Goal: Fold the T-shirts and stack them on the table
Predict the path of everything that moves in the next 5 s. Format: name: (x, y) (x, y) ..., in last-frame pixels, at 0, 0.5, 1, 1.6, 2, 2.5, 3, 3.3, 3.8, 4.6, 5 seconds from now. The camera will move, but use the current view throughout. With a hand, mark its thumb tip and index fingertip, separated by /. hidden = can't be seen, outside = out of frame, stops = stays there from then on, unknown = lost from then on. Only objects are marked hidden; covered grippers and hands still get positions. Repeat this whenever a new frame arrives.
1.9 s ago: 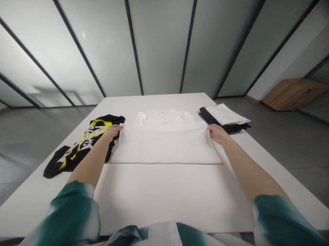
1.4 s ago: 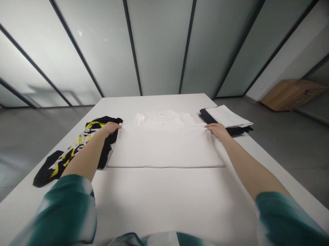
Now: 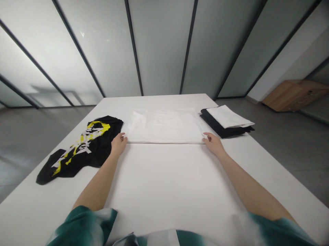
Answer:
white T-shirt: (164, 127) (166, 127) (167, 128) (166, 128) (165, 128) (166, 128) (166, 128) (166, 128) (166, 129) (165, 140) (167, 141)
left hand: (126, 138)/(125, 134) (125, 137)/(125, 134) (124, 137)/(123, 136) (124, 135)/(122, 133) (123, 136)/(121, 133) (120, 137)/(120, 139) (122, 137)/(122, 136) (135, 142)/(134, 136) (134, 144)/(136, 145) (152, 121)/(151, 117) (156, 119)/(152, 116)
right hand: (203, 139)/(202, 135) (209, 136)/(207, 134) (212, 137)/(211, 135) (207, 137)/(207, 135) (209, 136)/(207, 135) (213, 135)/(211, 137) (212, 135)/(210, 136) (199, 140)/(196, 136) (196, 143)/(190, 141) (195, 140)/(197, 135) (188, 144)/(190, 139)

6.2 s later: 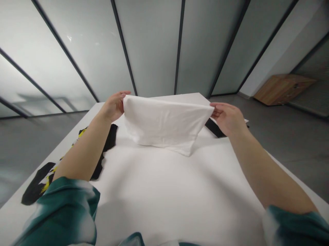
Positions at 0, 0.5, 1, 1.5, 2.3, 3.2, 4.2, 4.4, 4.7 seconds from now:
white T-shirt: (166, 123) (160, 106) (160, 131) (160, 131) (159, 132) (160, 138) (159, 133) stops
left hand: (123, 95)/(128, 94) (129, 83)/(131, 85) (137, 142)/(136, 143) (134, 143)/(135, 141) (142, 150)/(141, 151) (145, 144)/(142, 140) (150, 156)/(153, 152) (149, 151)/(151, 149) (147, 148)/(149, 148)
right hand: (215, 107)/(213, 106) (195, 84)/(195, 83) (190, 139)/(188, 139) (189, 140)/(187, 139) (186, 144)/(183, 138) (182, 143)/(182, 138) (179, 148)/(177, 145) (179, 153)/(176, 144) (184, 149)/(177, 143)

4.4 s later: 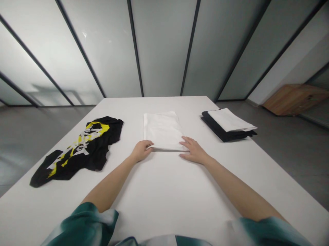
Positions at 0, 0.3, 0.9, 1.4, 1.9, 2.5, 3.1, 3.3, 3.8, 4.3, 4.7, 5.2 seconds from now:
white T-shirt: (163, 131) (163, 131) (165, 132) (167, 138) (167, 132) (166, 133) (166, 133) (166, 133) (166, 133) (167, 134) (166, 133) (167, 136)
left hand: (152, 148)/(154, 147) (150, 146)/(152, 146) (146, 149)/(148, 148) (150, 137)/(148, 139) (149, 125)/(148, 127) (159, 135)/(156, 127) (152, 131)/(152, 130) (145, 128)/(145, 127) (148, 132)/(146, 129) stops
right hand: (181, 154)/(179, 144) (187, 150)/(180, 143) (192, 146)/(185, 144) (183, 135)/(183, 133) (182, 126)/(185, 120) (172, 137)/(172, 130) (184, 131)/(183, 131) (188, 129)/(186, 131) (183, 133)/(186, 134) (182, 131)/(181, 130) (183, 129)/(180, 128) (177, 135)/(173, 134)

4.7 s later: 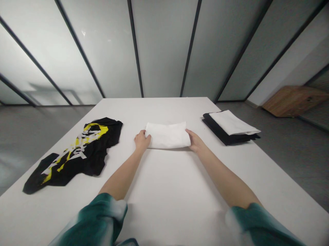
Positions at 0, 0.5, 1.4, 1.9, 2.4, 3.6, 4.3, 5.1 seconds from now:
white T-shirt: (167, 135) (168, 138) (265, 111) (232, 123) hidden (235, 123) stops
black T-shirt with yellow and white print: (79, 152) (79, 152) (79, 152) (79, 152) (79, 152) (79, 152) (81, 151) (155, 134)
left hand: (148, 136)/(145, 131) (148, 134)/(145, 131) (147, 134)/(145, 130) (148, 135)/(146, 131) (148, 135)/(146, 131) (150, 137)/(150, 136) (124, 133)/(117, 129) (158, 144)/(158, 142)
right hand: (184, 131)/(181, 131) (178, 138)/(174, 136) (278, 104)/(291, 97) (241, 130)/(248, 127) unknown

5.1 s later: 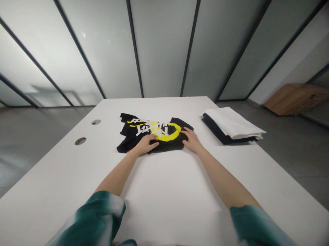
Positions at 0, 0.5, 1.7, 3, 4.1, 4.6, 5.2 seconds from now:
black T-shirt with yellow and white print: (154, 133) (161, 131) (172, 149) (166, 131) (167, 135) (167, 136) (168, 145)
left hand: (158, 144)/(158, 142) (157, 149)/(156, 138) (137, 135)/(141, 135) (152, 143)/(146, 134) (150, 139)/(149, 132) (155, 148)/(152, 140) (155, 141)/(153, 134)
right hand: (183, 140)/(179, 133) (186, 136)/(187, 133) (206, 133)/(202, 131) (179, 142)/(184, 138) (183, 140)/(184, 133) (180, 147)/(182, 138) (180, 140)/(180, 134)

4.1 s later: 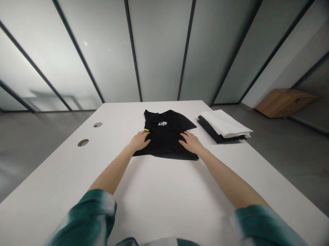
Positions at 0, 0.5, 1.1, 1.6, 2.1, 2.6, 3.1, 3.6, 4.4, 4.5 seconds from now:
black T-shirt with yellow and white print: (166, 135) (166, 136) (167, 145) (167, 147) (168, 154) (167, 155) (168, 155) (166, 148) stops
left hand: (149, 140)/(149, 134) (154, 148)/(151, 141) (154, 142)/(152, 136) (151, 140)/(148, 138) (137, 135)/(133, 133) (143, 138)/(144, 136) (148, 135)/(148, 132) (150, 121)/(147, 115) (126, 128)/(125, 126) (130, 127)/(129, 123)
right hand: (181, 140)/(181, 134) (178, 147)/(179, 139) (178, 141)/(178, 135) (176, 148)/(178, 140) (182, 136)/(182, 138) (177, 132)/(178, 128) (178, 129)/(176, 128) (177, 120)/(177, 113) (181, 138)/(182, 133) (181, 138)/(182, 133)

